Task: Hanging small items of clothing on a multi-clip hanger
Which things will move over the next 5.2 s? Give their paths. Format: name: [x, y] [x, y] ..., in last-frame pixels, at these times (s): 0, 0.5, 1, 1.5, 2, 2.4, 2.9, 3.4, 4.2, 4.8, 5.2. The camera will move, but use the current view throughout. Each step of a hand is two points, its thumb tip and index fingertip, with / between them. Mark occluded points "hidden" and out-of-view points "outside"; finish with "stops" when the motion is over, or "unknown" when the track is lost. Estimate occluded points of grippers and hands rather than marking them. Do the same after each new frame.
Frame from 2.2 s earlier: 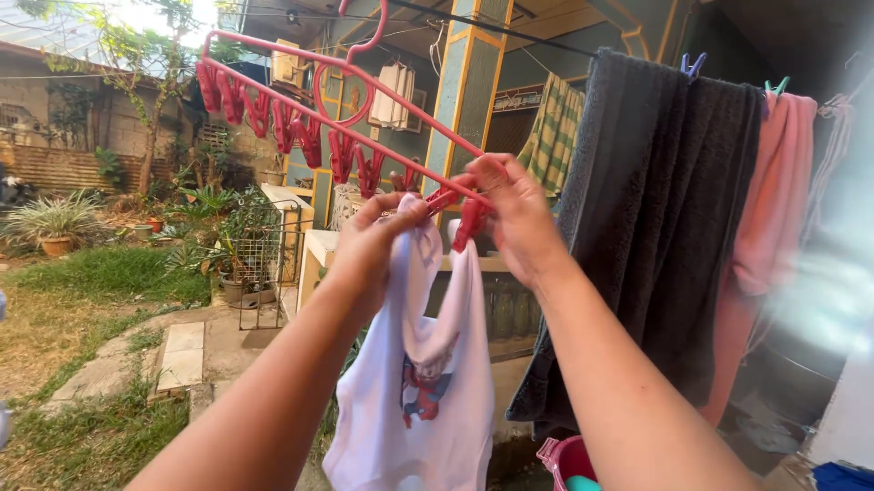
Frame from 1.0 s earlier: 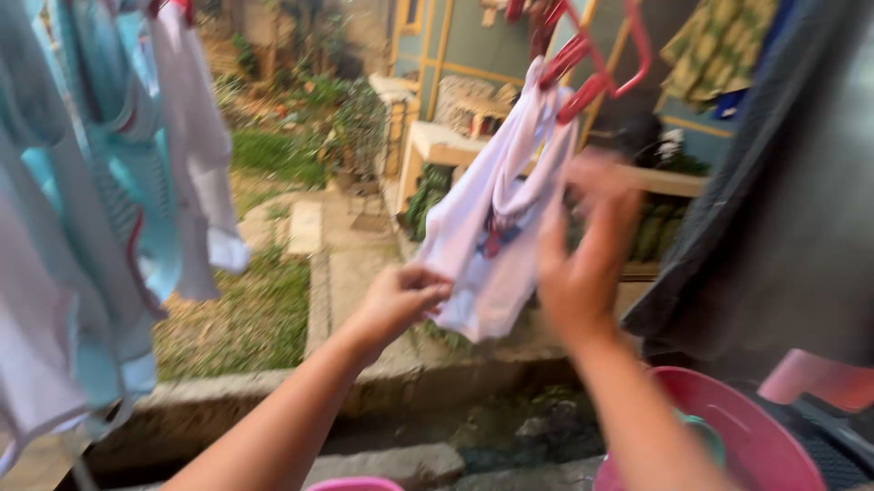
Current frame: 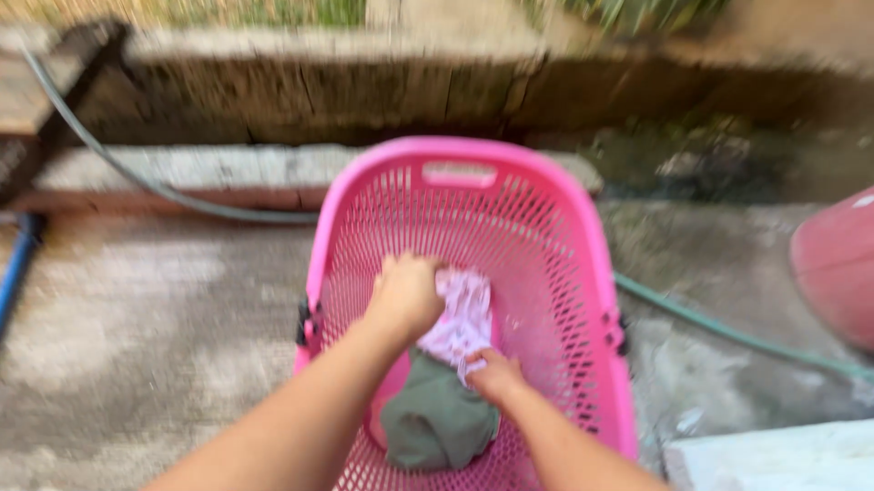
left hand: [428, 296]/[447, 267] [422, 298]/[430, 269] [376, 195]/[387, 162] unknown
right hand: [468, 380]/[468, 365] [465, 360]/[462, 356] outside unknown

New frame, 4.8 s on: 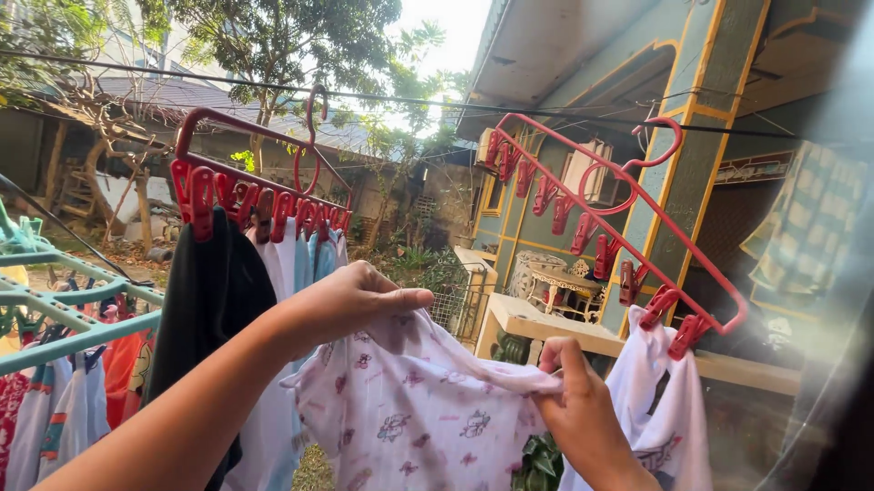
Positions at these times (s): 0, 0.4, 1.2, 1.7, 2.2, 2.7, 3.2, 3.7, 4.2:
red multi-clip hanger: [605, 215] [605, 215] [605, 215] [605, 215] [605, 215] [605, 215] [601, 203] [590, 189] [565, 188]
pale pink cartoon-print shirt: [417, 416] [404, 403] [432, 405] [427, 421] [463, 413] [529, 364] [552, 333] [569, 328] [540, 309]
left hand: [432, 294]/[402, 331] [424, 258]/[408, 293] [408, 291]/[378, 321] [376, 348]/[342, 370] [424, 395]/[413, 382] [535, 357]/[517, 362] [549, 329]/[554, 339] [575, 303]/[572, 315] [550, 293]/[541, 314]
right hand: [538, 390]/[544, 374] [534, 397]/[530, 377] [607, 339]/[601, 331] [596, 382]/[586, 392] [490, 375]/[483, 376] [591, 313]/[592, 302] [681, 306]/[697, 293] [636, 299]/[632, 300] [602, 279]/[593, 279]

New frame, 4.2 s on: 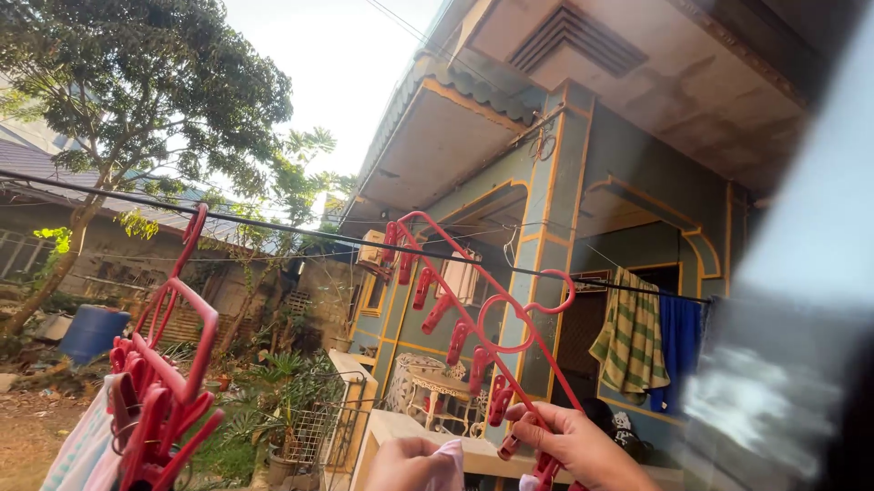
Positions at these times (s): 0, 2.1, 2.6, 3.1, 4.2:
red multi-clip hanger: [485, 341] [492, 363] [499, 367] [488, 355] [525, 440]
pale pink cartoon-print shirt: [448, 466] hidden hidden outside outside
right hand: [510, 424]/[500, 421] [504, 392]/[497, 387] [514, 412]/[511, 398] [503, 404]/[523, 394] [501, 394]/[508, 391]

